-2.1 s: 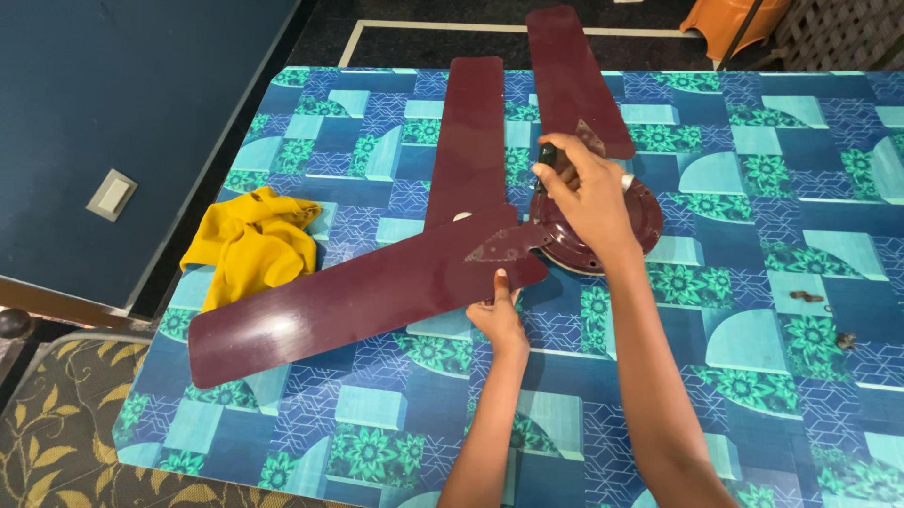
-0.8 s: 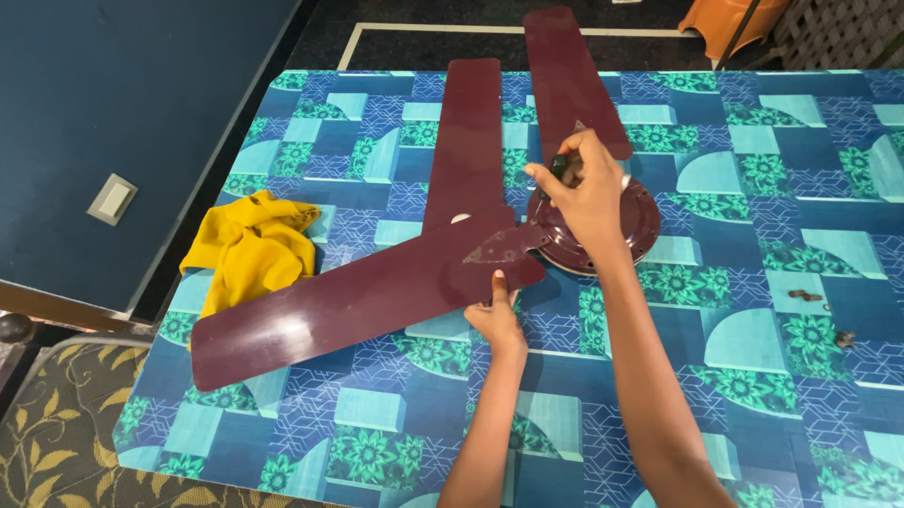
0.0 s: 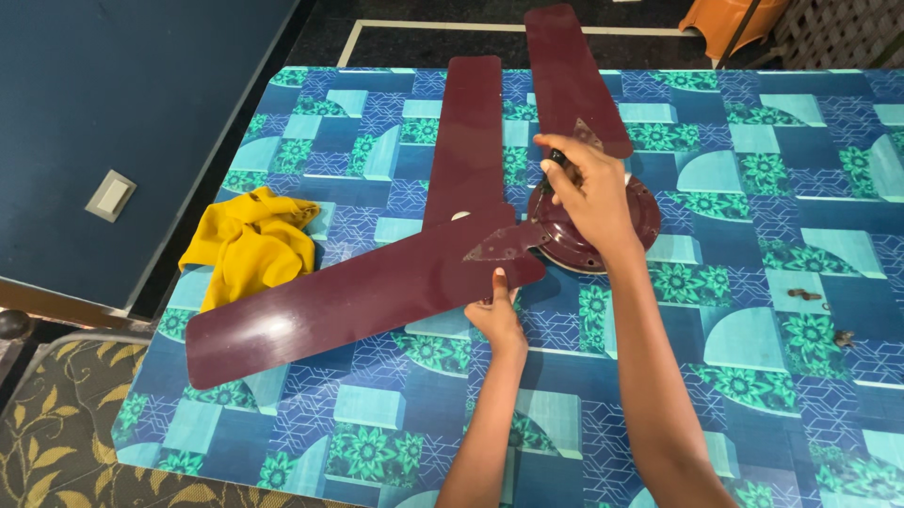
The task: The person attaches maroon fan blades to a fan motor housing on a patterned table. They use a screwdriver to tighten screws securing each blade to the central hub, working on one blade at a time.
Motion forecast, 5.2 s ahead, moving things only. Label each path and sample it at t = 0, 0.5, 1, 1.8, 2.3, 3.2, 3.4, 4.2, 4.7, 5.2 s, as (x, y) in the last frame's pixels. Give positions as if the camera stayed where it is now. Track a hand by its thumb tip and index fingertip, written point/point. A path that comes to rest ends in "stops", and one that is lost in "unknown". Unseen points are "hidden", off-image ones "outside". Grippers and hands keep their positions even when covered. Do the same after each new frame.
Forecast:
dark green-handled screwdriver: (551, 171) (540, 174) (549, 172) (544, 178) (549, 175) (554, 181) (548, 177) (536, 178) (545, 181) (532, 179)
right hand: (543, 164)/(539, 139) (546, 168)/(536, 146) (537, 169)/(543, 145) (552, 167)/(529, 138) (529, 174)/(546, 153) (554, 170)/(544, 165) (538, 174)/(537, 147) (531, 170)/(528, 144) (528, 170)/(530, 154) (535, 172)/(522, 145)

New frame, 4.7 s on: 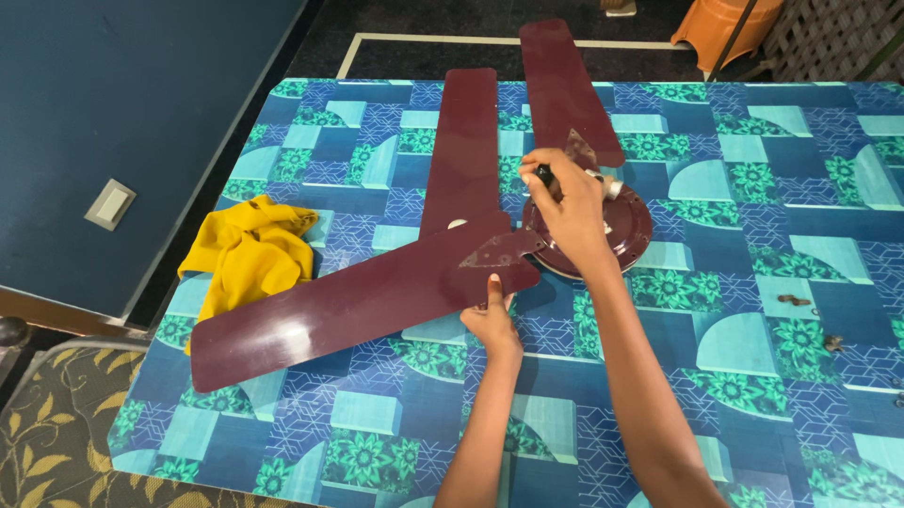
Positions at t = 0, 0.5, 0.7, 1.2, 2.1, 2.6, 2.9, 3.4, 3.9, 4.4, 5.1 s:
right hand: (525, 177)/(526, 161) (532, 179)/(518, 152) (523, 186)/(529, 159) (532, 178)/(542, 155) (534, 175)/(540, 166) (538, 178)/(538, 170) (536, 176)/(546, 174) (530, 178)/(540, 159) (537, 188)/(529, 171) (536, 178)/(541, 162) (540, 172)/(556, 154)

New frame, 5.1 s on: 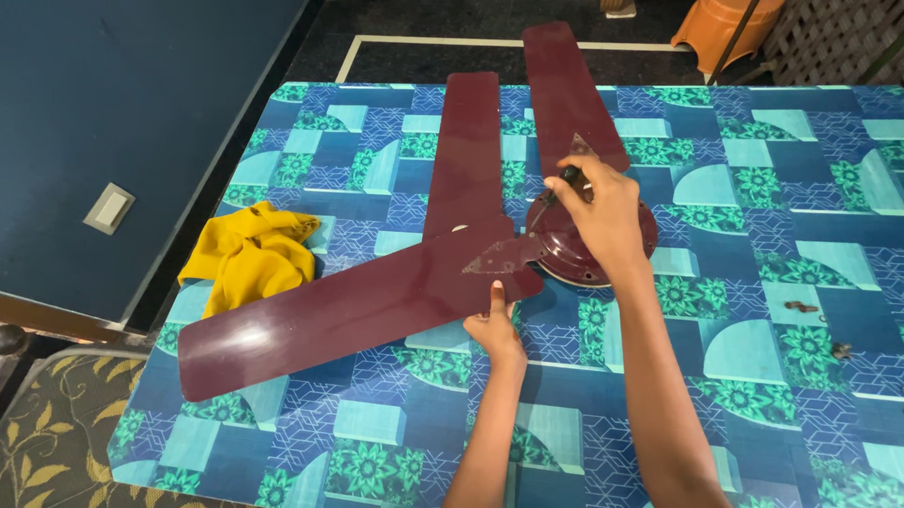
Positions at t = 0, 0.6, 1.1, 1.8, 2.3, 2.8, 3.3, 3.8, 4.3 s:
dark green-handled screwdriver: (558, 190) (559, 192) (555, 194) (543, 193) (552, 189) (555, 197) (542, 192) (606, 179) (603, 199)
right hand: (545, 181)/(562, 163) (557, 182)/(560, 155) (545, 185)/(544, 170) (550, 184)/(533, 169) (545, 183)/(554, 159) (570, 197)/(550, 165) (540, 191)/(538, 173) (615, 147)/(616, 129) (581, 206)/(583, 191)

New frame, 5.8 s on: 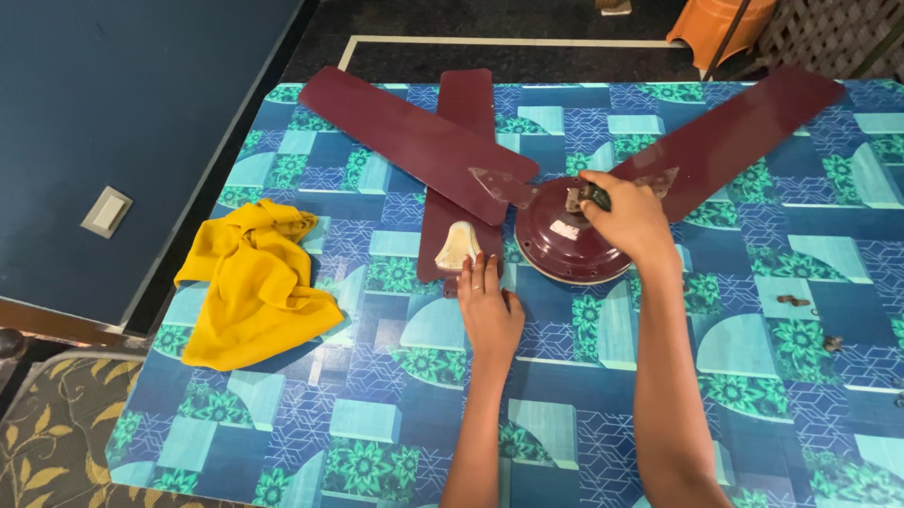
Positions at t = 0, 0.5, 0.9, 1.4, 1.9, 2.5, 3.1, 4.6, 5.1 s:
dark green-handled screwdriver: (596, 198) (582, 202) (591, 198) (728, 181) (699, 189) (696, 186) (680, 177) (687, 173) (692, 175)
left hand: (503, 293)/(491, 256) (503, 292)/(490, 258) (515, 290)/(509, 253) (619, 297)/(626, 253) (620, 284)/(639, 257) stops
right hand: (585, 206)/(581, 172) (577, 213)/(588, 166) (584, 211)/(591, 175) (780, 158)/(749, 165) (740, 151)/(715, 171) (741, 156)/(711, 170) (708, 149)/(678, 153) (708, 148)/(687, 145) (716, 149)/(696, 147)

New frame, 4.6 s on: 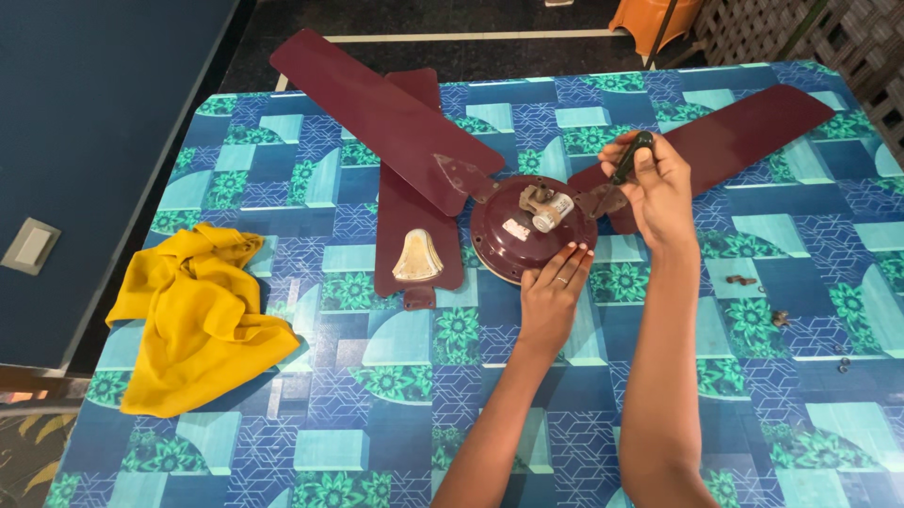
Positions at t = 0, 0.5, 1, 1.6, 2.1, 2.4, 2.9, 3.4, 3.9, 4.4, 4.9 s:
right hand: (641, 143)/(622, 140) (648, 143)/(630, 142) (640, 145)/(627, 141) (625, 150)/(621, 140) (608, 149)/(610, 138) (612, 148)/(627, 135) (619, 154)/(615, 141) (625, 148)/(631, 137) (611, 150)/(625, 138) stops

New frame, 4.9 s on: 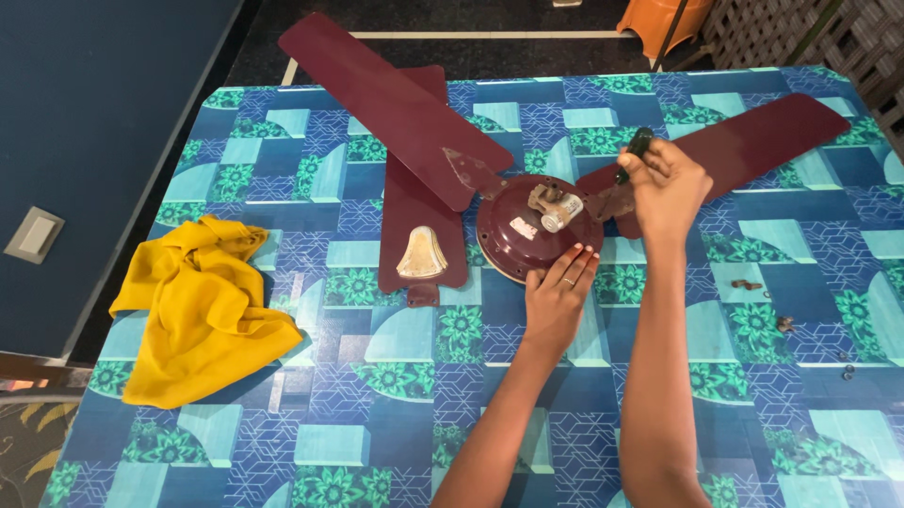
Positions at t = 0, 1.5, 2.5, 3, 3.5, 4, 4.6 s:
right hand: (623, 155)/(633, 140) (612, 167)/(616, 129) (610, 161)/(650, 133) (628, 163)/(662, 114) (630, 164)/(655, 117) (615, 175)/(628, 129) (616, 171)/(635, 128)

